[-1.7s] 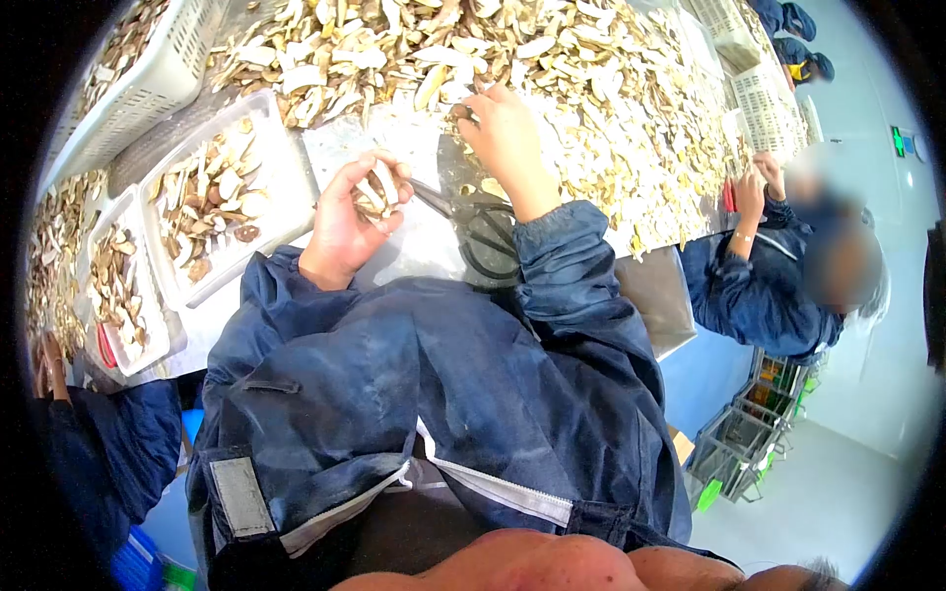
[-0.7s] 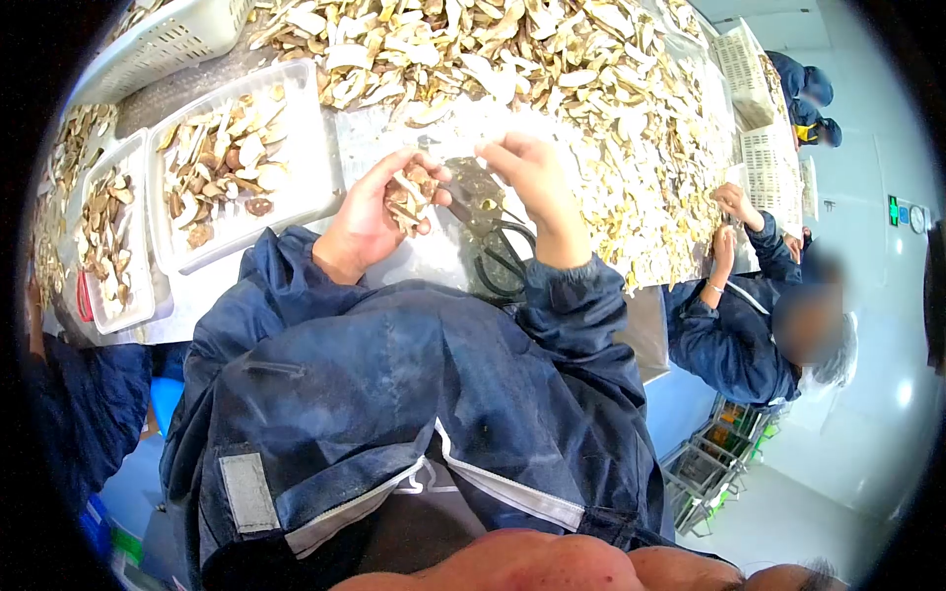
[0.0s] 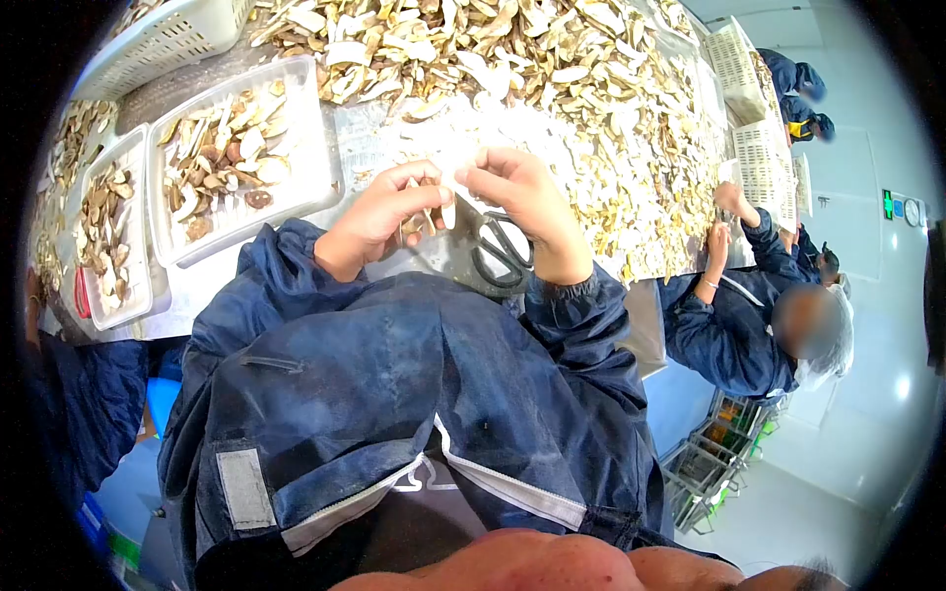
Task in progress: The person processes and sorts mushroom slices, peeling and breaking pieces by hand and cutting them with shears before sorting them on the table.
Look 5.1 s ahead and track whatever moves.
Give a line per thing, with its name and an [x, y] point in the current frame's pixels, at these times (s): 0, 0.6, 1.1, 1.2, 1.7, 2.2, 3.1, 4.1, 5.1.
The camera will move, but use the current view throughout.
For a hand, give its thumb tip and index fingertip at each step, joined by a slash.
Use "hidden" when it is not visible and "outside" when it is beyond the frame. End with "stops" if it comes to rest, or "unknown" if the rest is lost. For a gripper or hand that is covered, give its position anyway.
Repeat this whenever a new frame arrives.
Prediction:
bunch of brown-capped mushroom slices: [423, 217] [423, 216] [419, 211] [419, 207] [394, 187] [193, 173] hidden hidden hidden
long white mushroom slice: [451, 170] [459, 167] [436, 180] [439, 177] [396, 170] hidden hidden hidden hidden
yellowish mushroom slice: hidden hidden hidden hidden hidden [421, 104] [438, 122] [454, 155] hidden
bunch of pale mushroom slices: hidden hidden hidden hidden hidden [382, 262] [386, 259] [421, 164] [413, 180]
left hand: [448, 189]/[449, 194] [442, 183]/[447, 183] [424, 168]/[451, 177] [417, 160]/[449, 170] [371, 141]/[417, 156] [155, 133]/[173, 107] [383, 276]/[391, 251] [445, 159]/[446, 157] [416, 137]/[441, 153]
right hand: [461, 172]/[461, 178] [477, 169]/[474, 169] [467, 182]/[461, 190] [470, 178]/[465, 187] [457, 127]/[460, 112] [453, 116]/[453, 103] [448, 132]/[454, 117] [456, 178]/[458, 163] [476, 124]/[485, 110]

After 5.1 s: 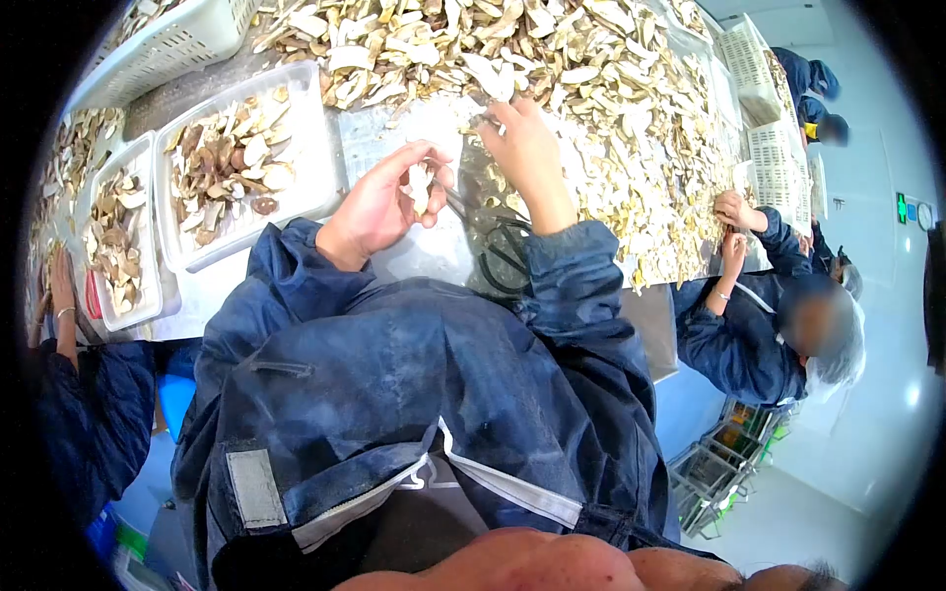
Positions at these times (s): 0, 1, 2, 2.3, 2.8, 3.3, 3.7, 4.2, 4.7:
bunch of pale mushroom slices: [418, 186] [413, 190] [420, 197] [420, 202] [413, 183] [416, 171] [415, 165] hidden hidden
large forked white mushroom slice: [492, 78] [492, 78] [492, 78] [492, 78] [492, 78] [483, 75] [467, 122] [434, 145] [451, 164]
left hand: [419, 143]/[445, 159] [439, 165]/[440, 163] [450, 176]/[449, 172] [452, 181]/[451, 179] [415, 152]/[434, 144] [404, 143]/[430, 137] [400, 136]/[428, 127] [427, 159]/[429, 148] [449, 187]/[444, 177]
right hand: [482, 128]/[491, 113] [511, 267]/[514, 222] [471, 256]/[491, 230] [483, 258]/[500, 238] [493, 241]/[506, 222] [487, 94]/[503, 92] [480, 136]/[481, 143] [442, 171]/[441, 167] [465, 181]/[465, 169]

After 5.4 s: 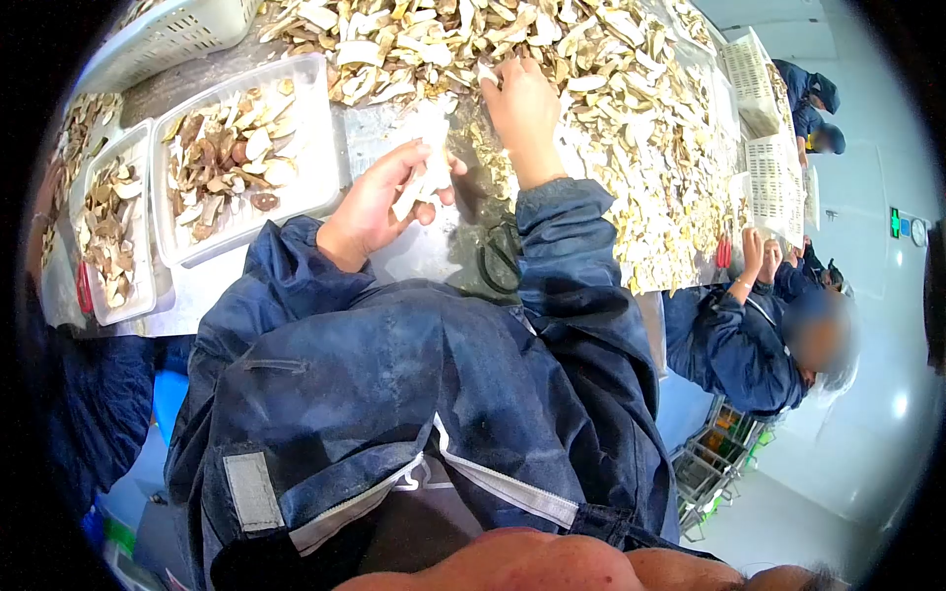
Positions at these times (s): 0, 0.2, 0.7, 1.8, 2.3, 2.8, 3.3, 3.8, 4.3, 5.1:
large forked white mushroom slice: [436, 140] [434, 141] [430, 151] [421, 156] [417, 160] [417, 162] [418, 164] hidden hidden hidden
left hand: [422, 142]/[448, 158] [422, 145]/[451, 146] [409, 135]/[447, 142] [395, 126]/[441, 126] [396, 133]/[429, 141] [395, 130]/[428, 142] [397, 134]/[433, 140] [404, 138]/[439, 147] [410, 144]/[444, 145] [414, 146]/[440, 154]
right hand: [488, 79]/[501, 73] [492, 96]/[499, 98] [467, 90]/[471, 85] [468, 129]/[469, 121] [495, 131]/[490, 132] [495, 150]/[503, 144] [494, 156]/[497, 162] [481, 136]/[492, 132] [501, 141]/[507, 134] [491, 133]/[502, 120]

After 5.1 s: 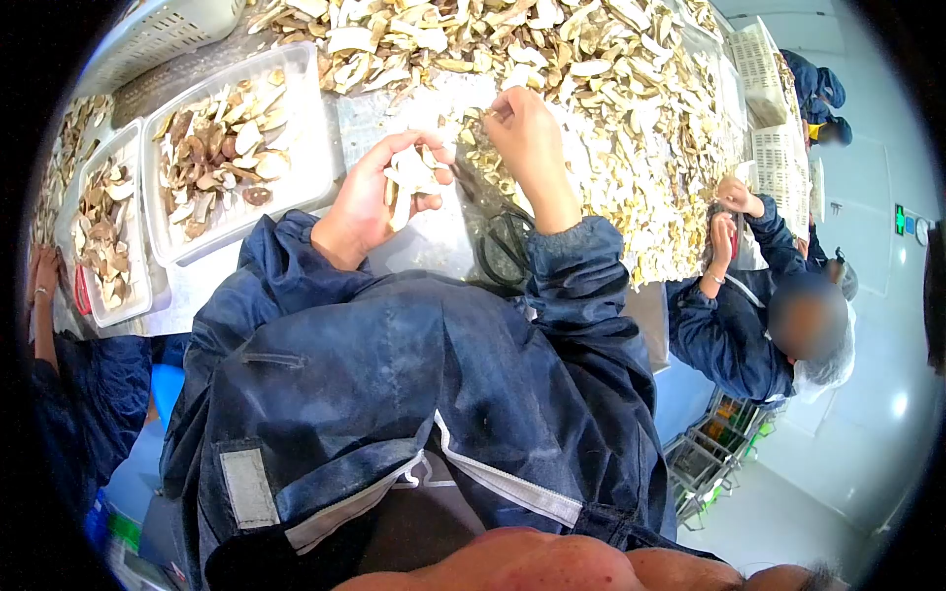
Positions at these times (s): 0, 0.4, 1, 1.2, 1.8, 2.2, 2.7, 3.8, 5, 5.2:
small round mushroom slice: hidden hidden hidden hidden hidden hidden hidden hidden [492, 123] [466, 154]
left hand: [408, 134]/[436, 142] [409, 135]/[436, 142] [408, 137]/[446, 135] [409, 137]/[447, 136] [407, 136]/[440, 138] [412, 138]/[445, 141] [406, 126]/[451, 134] [409, 134]/[450, 135] [410, 135]/[446, 136] [431, 151]/[447, 153]
right hand: [490, 119]/[502, 106] [493, 129]/[506, 112] [487, 138]/[491, 116] [490, 139]/[496, 115] [475, 144]/[475, 131] [521, 108]/[538, 115] [478, 140]/[474, 142] [508, 123]/[523, 113] [503, 129]/[498, 132] [475, 150]/[473, 162]

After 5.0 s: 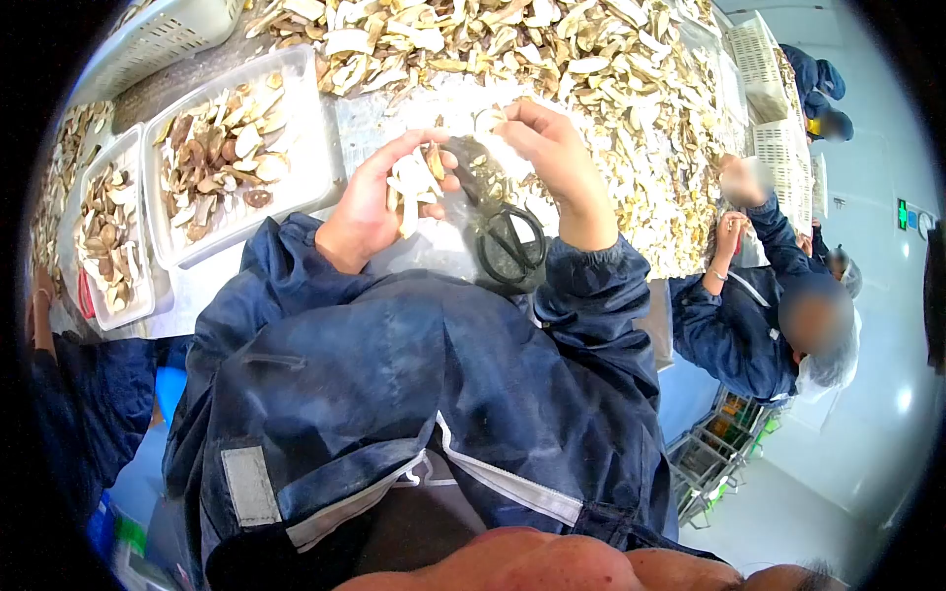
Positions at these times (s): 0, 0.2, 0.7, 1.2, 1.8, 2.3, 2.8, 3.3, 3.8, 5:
bunch of pale mushroom slices: [415, 180] [417, 195] [418, 207] [409, 204] [228, 118] hidden hidden hidden hidden hidden
small round mushroom slice: [489, 121] [464, 153] [453, 160] hidden hidden hidden hidden hidden hidden hidden
left hand: [408, 135]/[444, 136] [428, 150]/[445, 152] [436, 162]/[448, 163] [424, 155]/[437, 152] [253, 97]/[243, 80] [338, 106]/[343, 78] [442, 159]/[456, 157] [437, 147]/[469, 151] [437, 148]/[472, 147] [437, 155]/[456, 165]
right hand: [500, 127]/[496, 130] [473, 149]/[471, 161] [457, 157]/[463, 169] [467, 159]/[472, 168] [527, 113]/[525, 102] [530, 124]/[528, 113] [514, 131]/[518, 133] [512, 127]/[514, 129] [480, 155]/[487, 140] [513, 92]/[521, 69]

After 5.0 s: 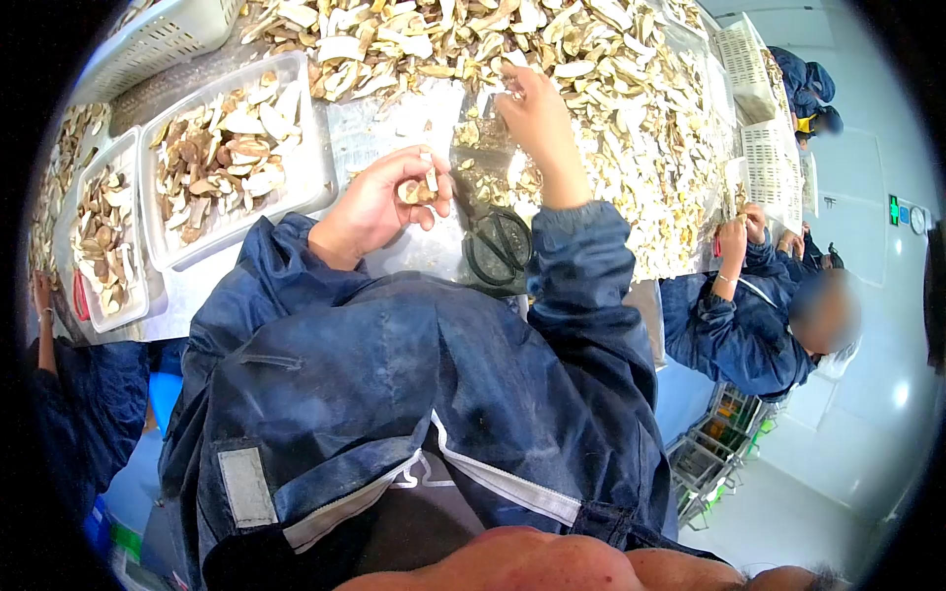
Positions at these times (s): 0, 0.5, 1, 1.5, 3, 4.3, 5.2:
left hand: [425, 157]/[445, 167] [411, 144]/[429, 163] [411, 142]/[442, 152] [424, 147]/[448, 157] [429, 169]/[442, 168] [422, 157]/[444, 167] [414, 146]/[449, 151]
right hand: [501, 96]/[508, 74] [498, 119]/[503, 116] [471, 120]/[486, 105] [495, 141]/[493, 125] [480, 134]/[500, 141] [521, 126]/[520, 141] [489, 122]/[502, 128]

